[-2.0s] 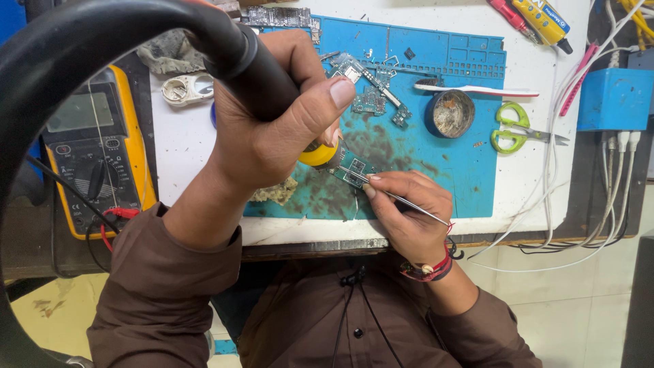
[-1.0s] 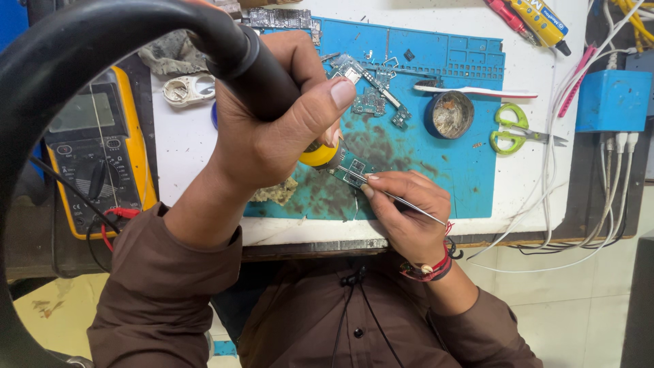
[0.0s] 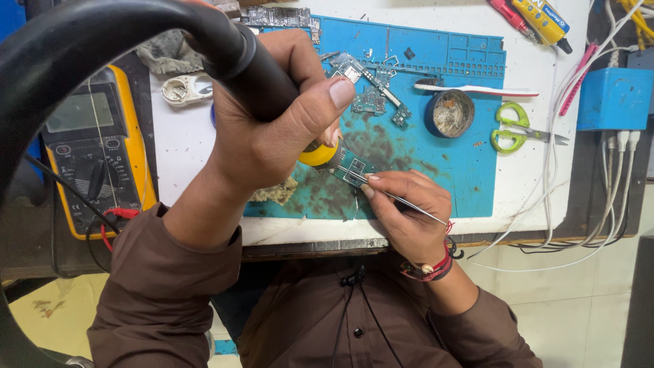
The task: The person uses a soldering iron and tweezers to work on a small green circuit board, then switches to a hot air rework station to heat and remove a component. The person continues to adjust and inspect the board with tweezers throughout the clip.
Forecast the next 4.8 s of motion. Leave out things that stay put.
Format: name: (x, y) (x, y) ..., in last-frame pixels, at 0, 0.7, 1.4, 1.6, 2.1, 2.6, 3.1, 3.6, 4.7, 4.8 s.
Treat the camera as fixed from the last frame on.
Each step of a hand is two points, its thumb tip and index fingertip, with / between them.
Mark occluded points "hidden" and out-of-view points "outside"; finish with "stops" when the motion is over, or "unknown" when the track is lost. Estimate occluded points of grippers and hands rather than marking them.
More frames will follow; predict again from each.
black hot air gun with yellow collar: (271, 96) (270, 98) (272, 97) (275, 98) (274, 99) (274, 99) (270, 100) (300, 231) (374, 258) (374, 260)
metal tweezers: (393, 196) (391, 196) (392, 196) (392, 196) (392, 195) (391, 194) (400, 196) (415, 231) (395, 265) (394, 268)
left hand: (344, 89)/(311, 115) (345, 91)/(311, 114) (346, 92)/(312, 120) (347, 91)/(312, 123) (346, 92)/(314, 116) (344, 94)/(312, 117) (340, 93)/(309, 117) (316, 314)/(295, 228) (55, 228)/outside (55, 231)/outside
right hand: (369, 191)/(372, 180) (368, 191)/(372, 179) (367, 191)/(372, 179) (368, 191)/(372, 179) (368, 190)/(371, 178) (368, 190)/(370, 178) (373, 189)/(378, 177) (386, 231)/(395, 230) (340, 250)/(371, 268) (339, 253)/(371, 269)

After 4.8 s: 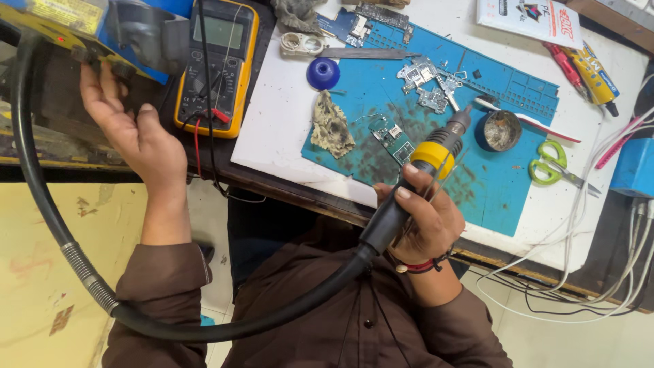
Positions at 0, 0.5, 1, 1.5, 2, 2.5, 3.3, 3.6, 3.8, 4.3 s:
black hot air gun with yellow collar: (407, 194) (366, 190) (354, 2) (393, 36) (379, 39) (386, 50) stops
metal tweezers: (423, 204) (382, 194) (451, 156) (447, 156) (455, 171) (442, 177) (437, 169) stops
left hand: (149, 108)/(86, 72) (353, 206)/(319, 171) outside (444, 25)/(416, 46) (426, 28)/(402, 51) (432, 41)/(407, 60) stops
right hand: (375, 189)/(406, 192) (360, 202)/(370, 185) (416, 163)/(440, 140) (407, 154)/(433, 134) (438, 163)/(454, 142) (419, 165)/(432, 147) (416, 159)/(428, 149) stops

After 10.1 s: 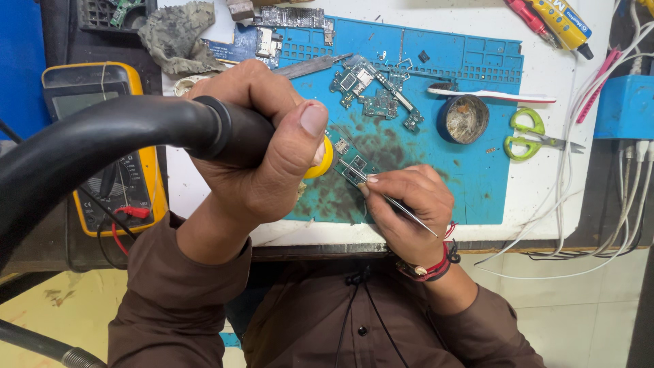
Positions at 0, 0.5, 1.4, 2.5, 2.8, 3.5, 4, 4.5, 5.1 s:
black hot air gun with yellow collar: (256, 139) (257, 139) (254, 140) (67, 163) outside outside stops
metal tweezers: (389, 198) (389, 198) (389, 197) (401, 201) (399, 208) (402, 211) (393, 184) (401, 199) (396, 194)
left hand: (317, 110)/(295, 136) (315, 109)/(294, 136) (315, 110)/(296, 138) outside/(34, 174) outside (22, 289)/(92, 249) (303, 196)/(305, 176) (320, 188)/(308, 157) (337, 196)/(317, 160)
right hand: (366, 188)/(372, 184) (366, 188)/(372, 183) (365, 188)/(373, 182) (374, 191)/(385, 181) (371, 199)/(383, 188) (375, 201)/(386, 188) (351, 201)/(379, 164) (380, 195)/(392, 168) (376, 186)/(381, 171)

